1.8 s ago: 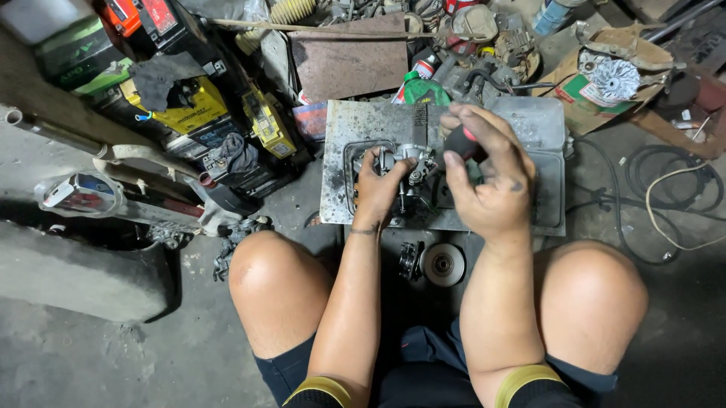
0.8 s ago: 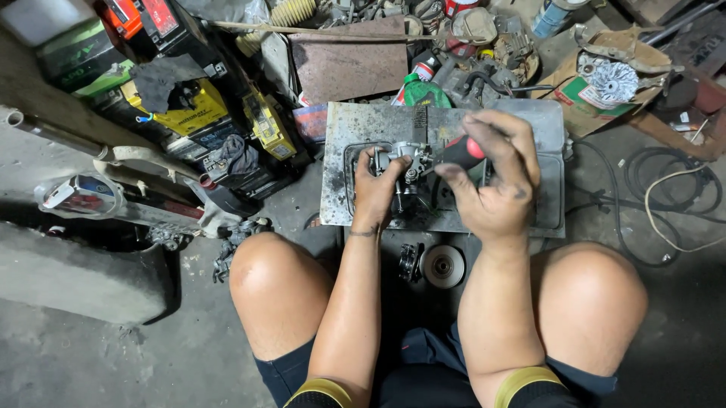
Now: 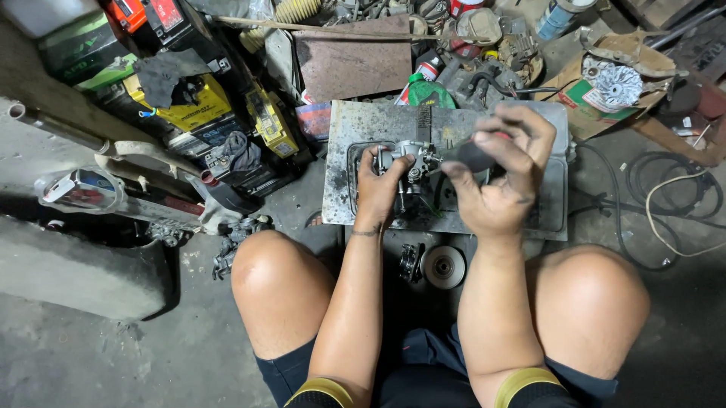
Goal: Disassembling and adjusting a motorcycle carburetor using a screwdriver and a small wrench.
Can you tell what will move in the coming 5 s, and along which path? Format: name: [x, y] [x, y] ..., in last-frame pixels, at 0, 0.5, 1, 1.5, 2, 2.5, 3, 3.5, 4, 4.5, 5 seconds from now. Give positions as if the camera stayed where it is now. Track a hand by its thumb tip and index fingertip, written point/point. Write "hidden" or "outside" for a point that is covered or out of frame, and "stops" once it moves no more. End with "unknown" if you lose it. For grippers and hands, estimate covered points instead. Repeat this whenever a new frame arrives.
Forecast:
red and black screwdriver: [471, 154] [477, 145] [472, 141] [473, 139] [472, 140] [467, 141] [468, 139] [471, 136] [472, 152] stops
right hand: [443, 154]/[476, 127] [456, 149]/[508, 105] [455, 154]/[502, 106] [461, 148]/[498, 100] [448, 145]/[475, 110] [449, 149]/[479, 111] [449, 147]/[476, 108] [469, 148]/[494, 102] [450, 161]/[481, 140] [456, 171]/[482, 124] [460, 159]/[482, 141]

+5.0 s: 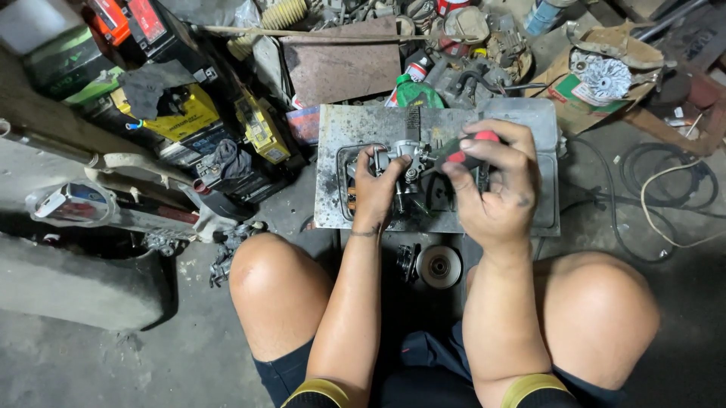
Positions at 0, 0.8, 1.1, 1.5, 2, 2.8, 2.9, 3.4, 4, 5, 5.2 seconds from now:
red and black screwdriver: [461, 152] [462, 149] [460, 152] [465, 148] [470, 137] stops
right hand: [445, 162]/[465, 143] [447, 155]/[466, 128] [467, 162]/[478, 118] [481, 163]/[492, 107] [458, 155]/[484, 106] [434, 161]/[435, 146] [433, 162]/[435, 147] [432, 159]/[435, 148] [434, 160]/[437, 154] [436, 157]/[435, 144] [442, 155]/[443, 128]

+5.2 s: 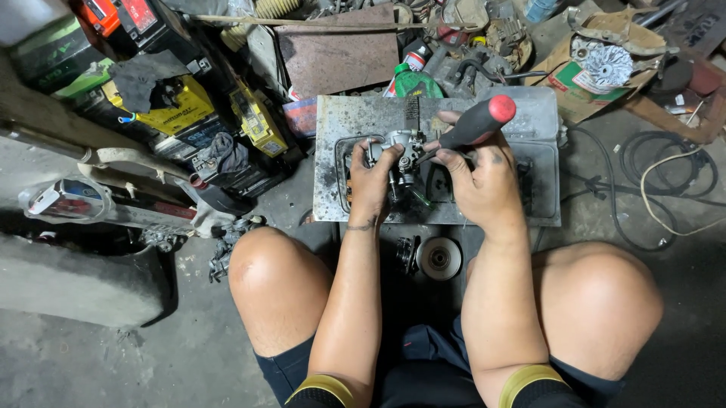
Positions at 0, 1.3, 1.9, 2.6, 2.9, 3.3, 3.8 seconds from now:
red and black screwdriver: [472, 126] [473, 128] [473, 128] [464, 120] [458, 115] [462, 111] [464, 112]
right hand: [443, 144]/[443, 116] [425, 151]/[461, 101] [435, 152]/[462, 111] [436, 148]/[449, 106] [436, 144]/[446, 110] [445, 136]/[445, 104] [446, 138]/[441, 112]

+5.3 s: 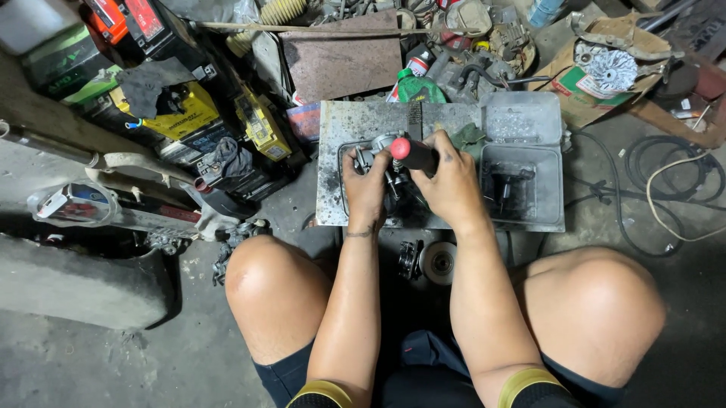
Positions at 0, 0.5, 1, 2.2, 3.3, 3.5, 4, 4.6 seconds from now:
metal motorcycle carburetor: [383, 158] [381, 157] [383, 156] [381, 154] [360, 152] [351, 152] [349, 160] [345, 170]
red and black screwdriver: [415, 156] [410, 156] [419, 154] [419, 143] [420, 138] [397, 163] [404, 157] [437, 154]
left hand: [388, 148]/[366, 147] [390, 150]/[364, 148] [390, 148]/[364, 148] [385, 148]/[361, 149] [327, 146]/[338, 144] [320, 148]/[331, 147] [315, 158]/[331, 149] [310, 166]/[331, 145]
right hand: [413, 166]/[422, 149] [415, 168]/[424, 149] [417, 165]/[427, 151] [415, 158]/[424, 142] [418, 170]/[422, 172] [408, 190]/[411, 189] [415, 184]/[415, 175] [448, 173]/[449, 161]

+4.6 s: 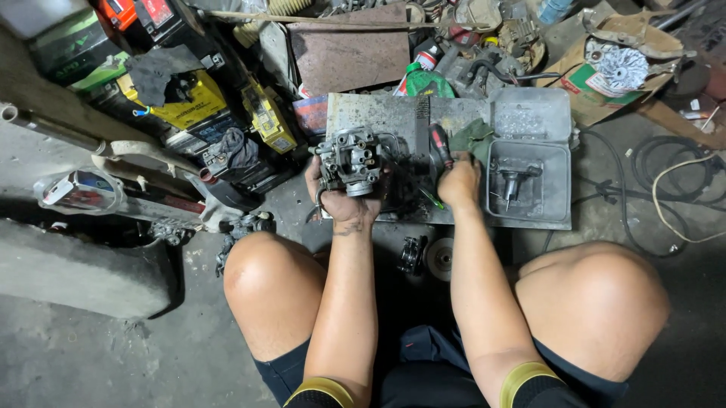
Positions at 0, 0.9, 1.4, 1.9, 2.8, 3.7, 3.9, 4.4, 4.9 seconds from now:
metal motorcycle carburetor: [349, 162] [338, 154] [337, 153] [338, 152] [347, 149] [363, 155] [359, 151] [358, 149] [364, 150]
small thin wire brush: hidden hidden hidden hidden [408, 156] [408, 165] [407, 169] [414, 165] [406, 171]
left hand: [314, 156]/[335, 137] [305, 154]/[323, 136] [304, 153]/[319, 138] [306, 149]/[321, 137] [306, 147]/[333, 133] [314, 139]/[344, 131] [311, 141]/[337, 131] [316, 142]/[338, 134] [321, 146]/[342, 137]
right hand: [452, 169]/[454, 157] [426, 186]/[425, 175] [422, 179]/[417, 165] [424, 181]/[416, 162] [423, 158]/[417, 154] [425, 170]/[423, 166] [430, 175]/[426, 171] [434, 172]/[428, 167] [426, 175]/[419, 169]

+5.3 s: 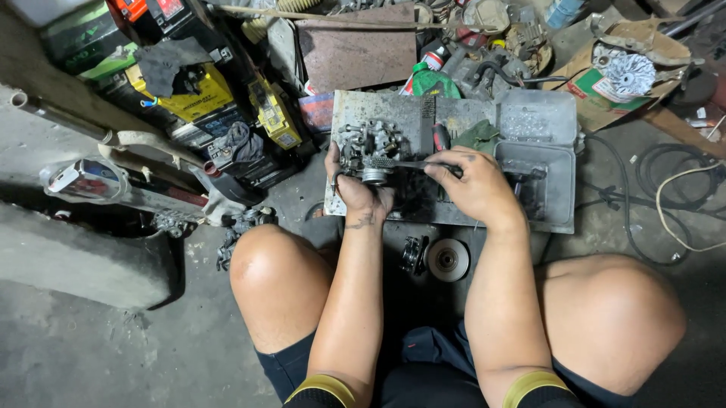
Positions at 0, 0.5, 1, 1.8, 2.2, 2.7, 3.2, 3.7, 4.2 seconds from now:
metal motorcycle carburetor: [369, 152] [360, 155] [369, 160] [379, 160] [381, 163] [384, 162] [391, 158] [388, 160] [380, 161]
small thin wire brush: [410, 164] [424, 163] [416, 175] [424, 150] [421, 155] [427, 153] [430, 137] [430, 142] [430, 144]
left hand: [327, 140]/[353, 129] [318, 149]/[343, 135] [322, 144]/[350, 133] [339, 147]/[363, 143] [344, 150]/[368, 145] [347, 148]/[372, 142] [353, 135]/[388, 141] [350, 137]/[384, 143] [344, 145]/[377, 144]
right hand: [431, 169]/[424, 165] [445, 169]/[440, 166] [434, 180]/[434, 173] [441, 157]/[438, 158] [433, 157]/[432, 157] [443, 152]/[441, 154] [448, 148]/[443, 150] [445, 155]/[440, 152] [448, 155]/[442, 151]

